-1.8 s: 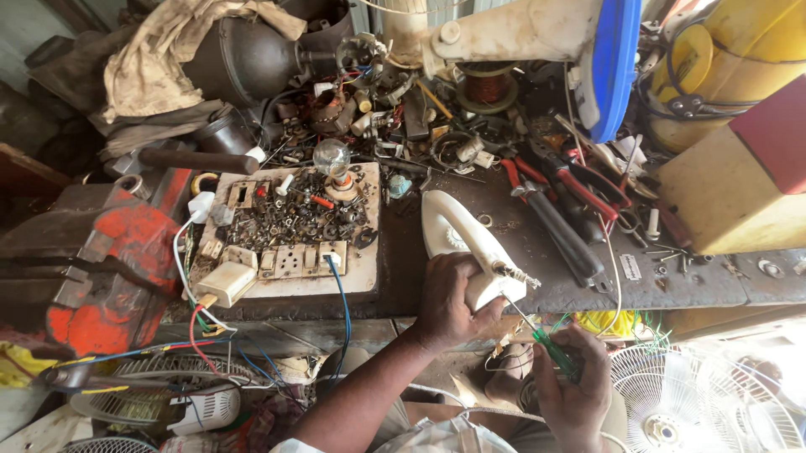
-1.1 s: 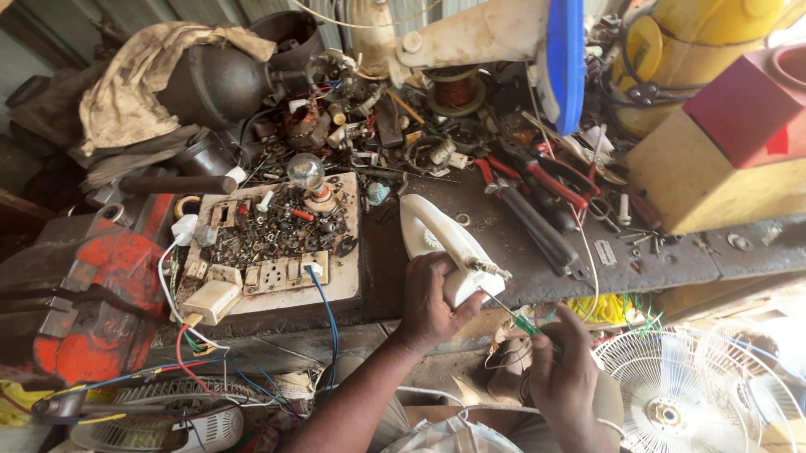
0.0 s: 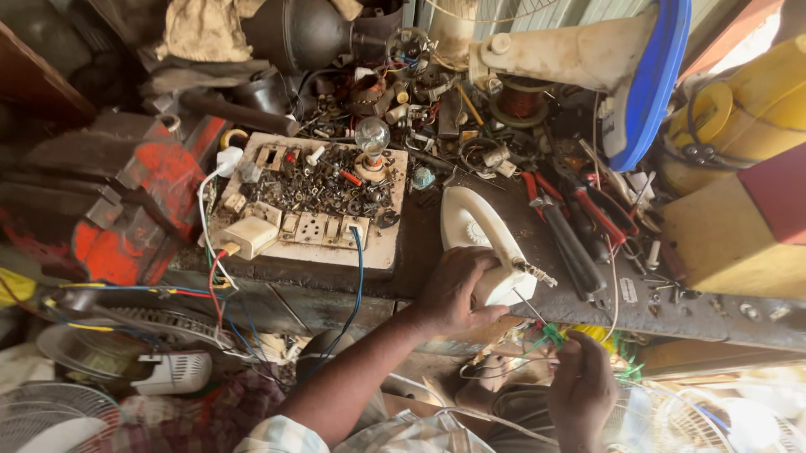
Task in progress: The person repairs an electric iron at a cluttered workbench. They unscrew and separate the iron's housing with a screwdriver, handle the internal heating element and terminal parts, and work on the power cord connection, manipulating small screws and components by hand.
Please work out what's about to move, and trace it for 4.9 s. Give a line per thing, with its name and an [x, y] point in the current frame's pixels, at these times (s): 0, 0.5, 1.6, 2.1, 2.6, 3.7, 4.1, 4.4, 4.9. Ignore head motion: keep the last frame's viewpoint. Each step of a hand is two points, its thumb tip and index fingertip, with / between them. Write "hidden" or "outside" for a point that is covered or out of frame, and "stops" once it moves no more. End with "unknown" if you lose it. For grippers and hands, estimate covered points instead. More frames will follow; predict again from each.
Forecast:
white electric iron: [482, 242] [470, 229] [466, 223] [463, 220] [466, 224] [477, 236] [479, 243] [490, 250] [489, 241]
white iron rear cover: [510, 288] [500, 278] [503, 275] [510, 297] [634, 298] [643, 261] stops
green screwdriver: [550, 331] [578, 307] hidden hidden hidden [521, 262] stops
white cord sleeve: [538, 273] [528, 261] [524, 252] [517, 256] [517, 257] [518, 260] [515, 303] [516, 317] [521, 304]
left hand: [505, 311]/[500, 259] [483, 300]/[483, 245] [466, 289]/[469, 226] [460, 283]/[468, 229] [458, 289]/[469, 230] [461, 293]/[478, 242] [461, 294]/[476, 242] [474, 302]/[487, 249] [479, 281]/[465, 226]
right hand: [565, 346]/[574, 334] [578, 333]/[578, 313] [467, 292]/[529, 252] [483, 319]/[546, 276] [595, 320]/[646, 294] [514, 287]/[532, 257] [528, 333]/[529, 315] [528, 348]/[527, 323] [534, 331]/[534, 310]

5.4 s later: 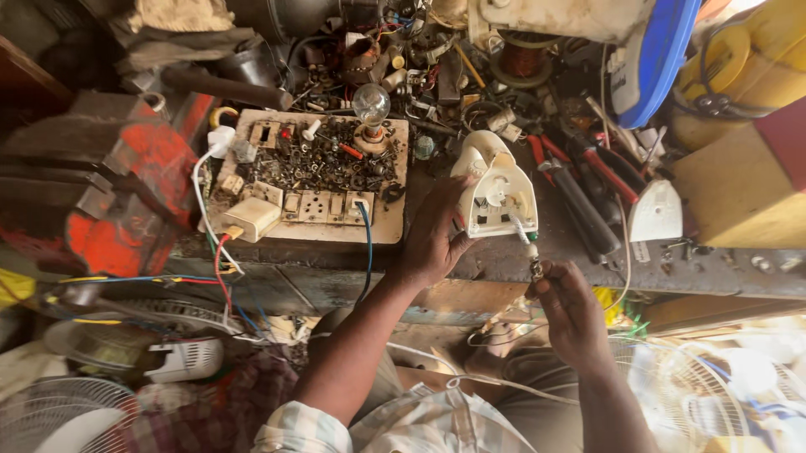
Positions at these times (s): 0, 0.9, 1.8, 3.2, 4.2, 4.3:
white electric iron: [494, 186] [479, 179] [483, 178] [480, 172] [490, 196] [487, 200]
white cord sleeve: [533, 258] [517, 258] [529, 249] [518, 225] [539, 280] [536, 282]
iron power cord stub: [521, 232] [523, 230] [527, 226] [518, 217] [536, 270] [523, 267]
left hand: [484, 233]/[467, 180] [470, 226]/[449, 172] [475, 228]/[453, 171] [470, 227]/[447, 168] [473, 262]/[475, 210] [469, 265]/[470, 213]
right hand: [540, 285]/[536, 274] [520, 293]/[511, 288] [529, 283]/[527, 275] [528, 255]/[530, 230] [558, 278]/[552, 274] [561, 262]/[560, 255]

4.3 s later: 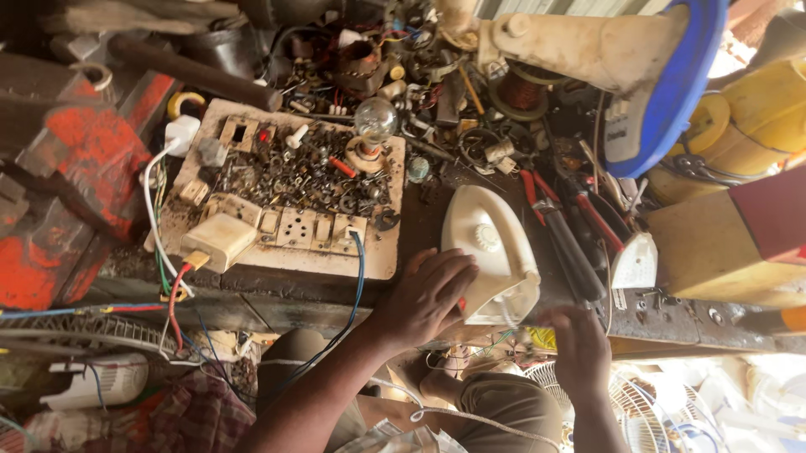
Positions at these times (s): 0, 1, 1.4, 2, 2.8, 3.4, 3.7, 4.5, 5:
white electric iron: [490, 252] [490, 271] [494, 277] [497, 281] [505, 282] [490, 262] [486, 244] stops
white cord sleeve: [526, 337] [500, 355] [500, 355] [500, 355] [504, 361] [501, 379] outside [529, 399] [570, 329]
iron power cord stub: [514, 320] [484, 332] [484, 332] [484, 332] [505, 343] [521, 362] [527, 363] [552, 366] [552, 366]
left hand: [463, 319]/[474, 267] [448, 327]/[472, 283] [450, 340]/[475, 287] [457, 344]/[482, 291] [502, 374]/[497, 327] [497, 343]/[509, 330] [497, 337]/[494, 326] [499, 330]/[502, 319] [494, 337]/[498, 318]
right hand: [553, 319]/[551, 311] [531, 280]/[531, 266] [529, 283]/[529, 269] [531, 286]/[536, 273] [508, 381]/[512, 360] [506, 413]/[494, 418] outside [526, 421]/[533, 404] [558, 345]/[573, 338]

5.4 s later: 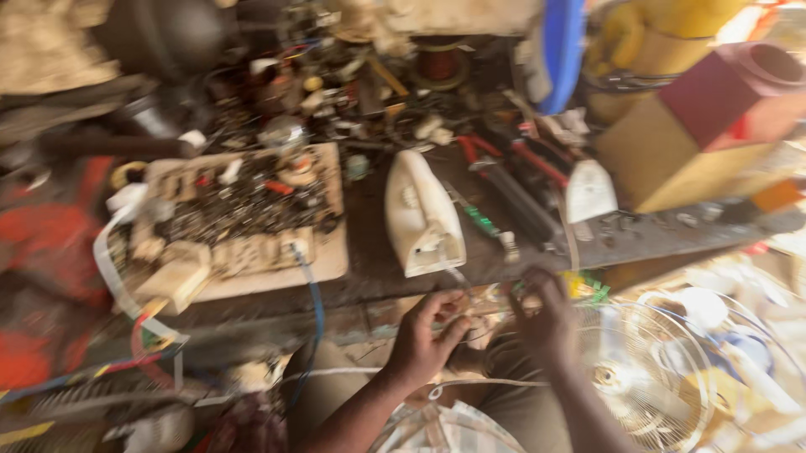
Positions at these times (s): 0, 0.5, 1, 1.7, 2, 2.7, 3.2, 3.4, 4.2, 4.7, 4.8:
white electric iron: [422, 214] [422, 214] [422, 214] [422, 214] [422, 214] [435, 204] [435, 201] [443, 191] [401, 168] [394, 166] [394, 166]
iron power cord stub: [458, 278] [468, 279] [469, 272] [476, 284] [476, 287] [472, 274] [477, 277] [476, 275] [450, 257] [432, 266] [430, 268]
razor blade: [582, 230] [582, 230] [592, 265] hidden hidden hidden hidden hidden hidden hidden hidden
left hand: [467, 321]/[458, 299] [462, 305]/[466, 307] [481, 301]/[483, 299] [473, 300]/[467, 304] [454, 301]/[453, 285] [459, 212]/[410, 170] [465, 229]/[428, 184] [461, 221]/[428, 173] [439, 259]/[449, 239] [431, 256]/[438, 255] [430, 256]/[438, 255]
right hand: [509, 289]/[523, 275] [603, 265]/[598, 239] [598, 269]/[592, 257] [543, 343]/[538, 334] [527, 347]/[517, 338] [488, 315]/[480, 305] [489, 320]/[485, 308] [485, 313]/[482, 302] [461, 289]/[460, 278] [482, 271]/[485, 262] [468, 266]/[471, 256]

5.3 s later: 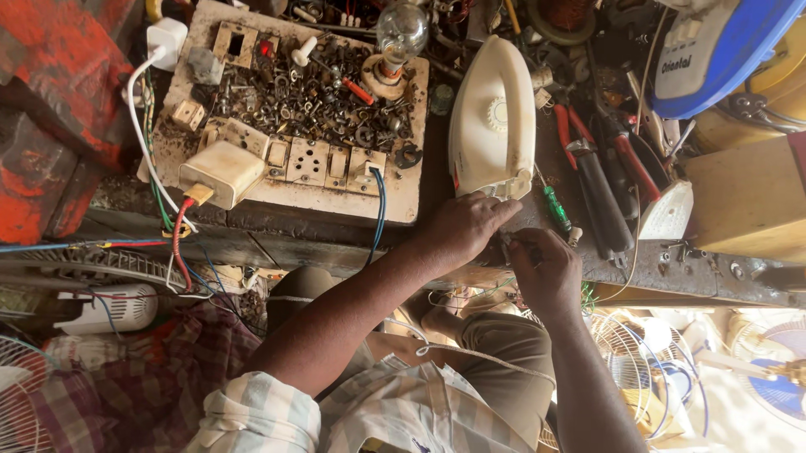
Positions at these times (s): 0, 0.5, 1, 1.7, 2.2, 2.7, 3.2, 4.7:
left hand: [496, 221]/[515, 201] [500, 222]/[517, 203] [502, 220]/[517, 204] [503, 221]/[516, 208] [502, 222]/[518, 207] [502, 222]/[513, 213] [494, 245]/[498, 244] [496, 255]/[504, 250]
right hand: [515, 243]/[519, 236] [507, 242]/[513, 236] [509, 248]/[514, 242] [512, 248]/[515, 242] [513, 248]/[517, 243] [515, 259]/[519, 256] [514, 266]/[520, 261] [517, 267]/[519, 260]

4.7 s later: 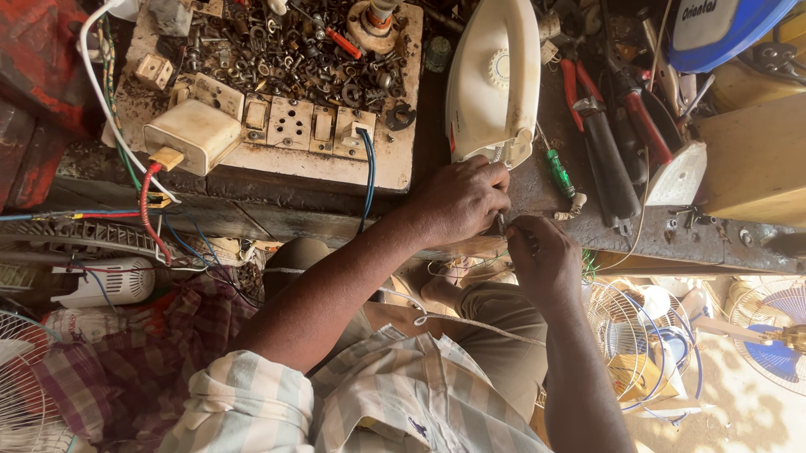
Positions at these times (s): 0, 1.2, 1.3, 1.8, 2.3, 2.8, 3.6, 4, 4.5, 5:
iron power cord stub: [500, 223] [502, 228] [503, 227] [502, 219] [502, 224] [512, 220] [508, 215] [511, 204] stops
razor blade: hidden hidden hidden [508, 232] [524, 248] [547, 170] stops
left hand: [490, 218]/[499, 213] [493, 211]/[495, 214] [493, 212]/[498, 213] [498, 215]/[523, 180] [496, 212]/[519, 183] [501, 213]/[513, 190] [503, 214]/[500, 198] [510, 229]/[508, 203] [510, 223]/[504, 210] [502, 216]/[501, 208]
right hand: [512, 230]/[515, 224] [527, 244]/[534, 240] [524, 237]/[529, 233] [514, 237]/[514, 232] [538, 253]/[543, 246] [560, 214]/[567, 195] [502, 239]/[505, 229] [498, 235]/[500, 220] [507, 229]/[498, 223] [508, 224]/[500, 218]

